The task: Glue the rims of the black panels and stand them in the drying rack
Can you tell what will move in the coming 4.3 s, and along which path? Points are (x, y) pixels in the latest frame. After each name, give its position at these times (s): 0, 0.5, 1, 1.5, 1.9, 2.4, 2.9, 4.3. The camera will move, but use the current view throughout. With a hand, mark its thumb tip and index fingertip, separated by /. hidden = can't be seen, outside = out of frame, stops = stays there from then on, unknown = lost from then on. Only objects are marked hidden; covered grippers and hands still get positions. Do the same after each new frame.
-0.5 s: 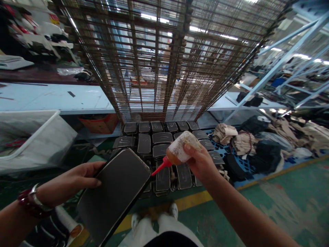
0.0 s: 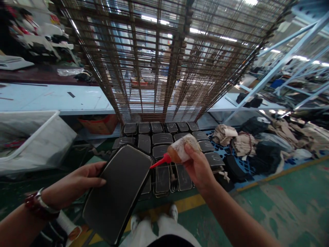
glue bottle with red nozzle: (180, 150) (180, 153) (173, 168) (171, 179) (174, 179) (168, 178) (170, 159) (158, 148)
black rounded panel: (118, 193) (120, 196) (118, 199) (115, 193) (116, 189) (126, 185) (155, 195) (132, 174)
left hand: (110, 181)/(121, 169) (117, 178)/(127, 165) (118, 178)/(125, 167) (112, 177)/(118, 167) (105, 178)/(109, 170) (113, 184)/(117, 172) (141, 186)/(144, 176) (126, 167)/(129, 161)
right hand: (186, 144)/(185, 142) (184, 149)/(184, 146) (178, 164)/(179, 158) (176, 178)/(177, 165) (181, 177)/(179, 165) (174, 170)/(171, 168) (173, 159)/(176, 150) (157, 149)/(163, 143)

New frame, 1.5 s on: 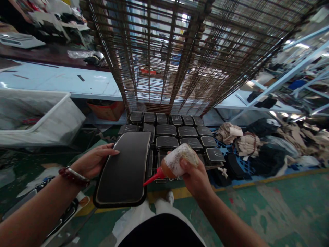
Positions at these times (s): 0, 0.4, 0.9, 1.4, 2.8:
glue bottle with red nozzle: (176, 161) (179, 162) (173, 161) (176, 144) (164, 135)
black rounded panel: (124, 168) (123, 166) (133, 164) (159, 174) (138, 155)
left hand: (122, 154)/(126, 146) (114, 155)/(118, 149) (121, 161)/(125, 151) (147, 166)/(150, 158) (133, 149)/(135, 145)
right hand: (182, 160)/(183, 150) (186, 160)/(185, 151) (179, 153)/(176, 153) (179, 144)/(183, 137) (163, 136)/(169, 131)

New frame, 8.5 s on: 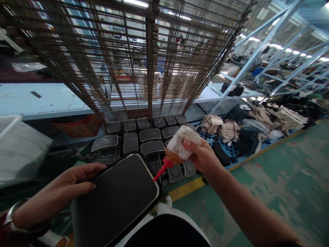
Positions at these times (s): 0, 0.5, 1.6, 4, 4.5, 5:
glue bottle with red nozzle: (180, 146) (185, 141) (169, 164) (165, 171) (145, 184) (149, 174)
black rounded panel: (116, 202) (122, 191) (115, 193) hidden (127, 159) (120, 164)
left hand: (101, 186)/(112, 173) (106, 184)/(109, 168) (106, 179)/(108, 168) unknown
right hand: (184, 141)/(183, 136) (190, 136)/(188, 134) (173, 161)/(173, 155) (170, 169)/(174, 158) (152, 175)/(146, 173) (154, 165)/(148, 165)

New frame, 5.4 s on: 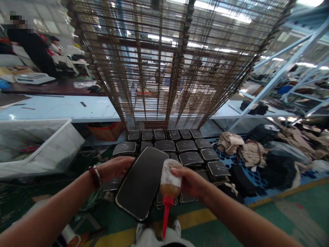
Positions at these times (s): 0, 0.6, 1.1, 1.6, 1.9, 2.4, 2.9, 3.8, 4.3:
glue bottle with red nozzle: (170, 180) (203, 148) (201, 152) (199, 154) (198, 154) (191, 164) (184, 174) (178, 154) (180, 155)
black rounded panel: (142, 181) (138, 185) (139, 185) (142, 183) (142, 184) (140, 188) (137, 187) (152, 186) (147, 190)
left hand: (133, 162)/(139, 157) (124, 178)/(136, 158) (126, 179)/(135, 160) (133, 178)/(139, 163) (134, 178)/(140, 163) (137, 174)/(143, 164) (136, 173)/(140, 164) (142, 180)/(145, 171) (138, 180)/(141, 172)
right hand: (172, 172)/(164, 169) (210, 144)/(208, 140) (206, 147)/(205, 145) (205, 149)/(203, 149) (204, 150)/(202, 149) (195, 160)/(195, 158) (190, 172)/(190, 164) (180, 151)/(182, 149) (180, 155)/(185, 149)

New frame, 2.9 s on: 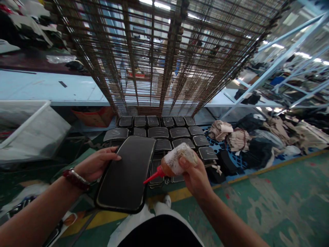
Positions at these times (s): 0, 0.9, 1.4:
glue bottle with red nozzle: (176, 160) (170, 140) (172, 141)
black rounded panel: (127, 173) (142, 171) (137, 175)
left hand: (125, 159)/(130, 150) (132, 165)/(135, 157) (127, 166)/(131, 158)
right hand: (182, 158)/(183, 150) (173, 137)/(175, 135) (173, 141)/(178, 135)

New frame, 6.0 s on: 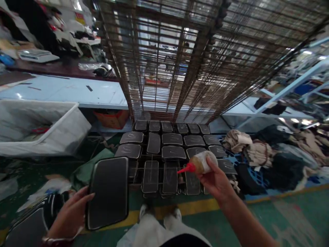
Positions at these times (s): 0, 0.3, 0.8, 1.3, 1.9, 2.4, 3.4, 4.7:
glue bottle with red nozzle: (202, 163) (238, 152) (252, 158) (245, 158) (243, 165) (244, 165) (226, 170) (224, 168)
black rounded panel: hidden (171, 211) (180, 224) (183, 222) (169, 210) (166, 199) (168, 195) (158, 178)
right hand: (205, 158)/(204, 156) (248, 146)/(239, 143) (264, 155)/(250, 148) (255, 155)/(244, 148) (253, 163)/(242, 154) (253, 161)/(247, 157) (234, 167)/(228, 162) (231, 167)/(228, 161)

